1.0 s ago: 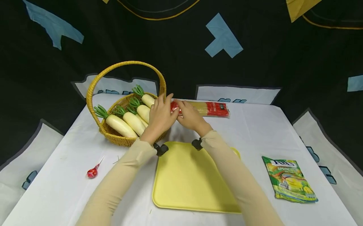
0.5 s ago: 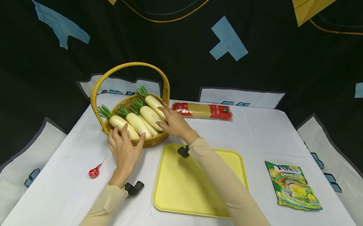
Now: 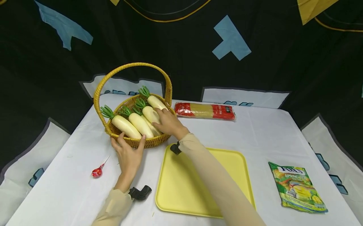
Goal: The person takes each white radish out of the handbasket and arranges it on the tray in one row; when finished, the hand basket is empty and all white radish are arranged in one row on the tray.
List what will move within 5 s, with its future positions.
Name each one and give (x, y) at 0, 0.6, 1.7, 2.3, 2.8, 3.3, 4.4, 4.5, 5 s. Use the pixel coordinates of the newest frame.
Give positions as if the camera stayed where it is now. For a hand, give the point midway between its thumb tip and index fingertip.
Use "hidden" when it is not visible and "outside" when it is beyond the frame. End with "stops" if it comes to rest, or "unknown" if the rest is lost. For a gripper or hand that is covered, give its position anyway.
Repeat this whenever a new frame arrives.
white radish with green leaves: (151, 116) (150, 115) (162, 113) (181, 146) (176, 173) (167, 176) stops
right hand: (149, 116) (149, 118) (160, 110) (179, 142) (174, 167) (164, 172) (164, 128) (160, 123) (139, 116)

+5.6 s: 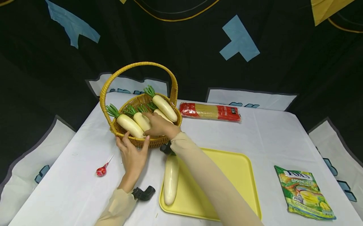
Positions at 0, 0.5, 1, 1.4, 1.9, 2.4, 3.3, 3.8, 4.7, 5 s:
white radish with green leaves: (143, 122) (142, 122) (142, 122) (150, 118) (160, 111) (179, 123) (189, 171) (187, 175) (185, 182) (185, 182)
right hand: (139, 123) (140, 124) (139, 125) (145, 117) (156, 108) (175, 123) (186, 167) (182, 173) (186, 153) (178, 132)

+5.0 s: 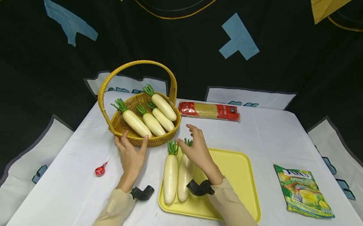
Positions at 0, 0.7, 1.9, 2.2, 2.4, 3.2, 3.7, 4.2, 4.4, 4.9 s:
white radish with green leaves: (136, 124) (135, 122) (132, 121) (131, 121) (132, 120) (137, 111) (163, 116) (192, 139) (197, 145) (202, 166)
right hand: (178, 131) (131, 118) (128, 123) (128, 121) (128, 122) (131, 109) (156, 113) (185, 133) (190, 138) (195, 157)

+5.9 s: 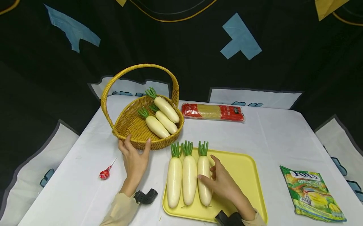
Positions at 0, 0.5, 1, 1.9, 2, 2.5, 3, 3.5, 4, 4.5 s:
white radish with green leaves: (204, 179) (198, 190) stops
white radish with green leaves: (157, 127) (157, 127) (157, 127) (152, 125) (151, 125) (150, 125) stops
right hand: (200, 163) (200, 137) (177, 113) (146, 120) (146, 121) (148, 123) (149, 125) (149, 127) (145, 129) (146, 127)

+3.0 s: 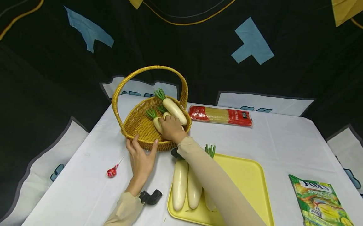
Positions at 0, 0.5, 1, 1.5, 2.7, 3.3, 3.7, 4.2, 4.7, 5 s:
white radish with green leaves: (159, 126) (159, 125) (159, 125) (158, 125) (172, 117) (192, 116) (202, 127) (223, 148) (228, 171) (227, 177)
right hand: (157, 125) (156, 128) (153, 129) (153, 128) (166, 112) (186, 114) (197, 123) (218, 143) (223, 165) (222, 170)

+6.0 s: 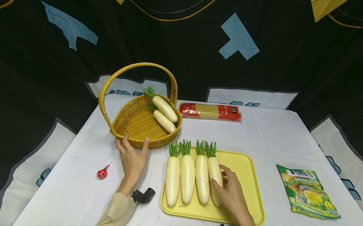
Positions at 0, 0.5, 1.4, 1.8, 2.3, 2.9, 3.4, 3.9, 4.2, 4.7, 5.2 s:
white radish with green leaves: (216, 180) (215, 180) (212, 187) stops
white radish with green leaves: (164, 109) (164, 109) (164, 109) (164, 109) (164, 109) (160, 105) stops
right hand: (211, 171) (211, 168) (203, 137) (184, 115) (159, 108) (156, 108) (155, 106) stops

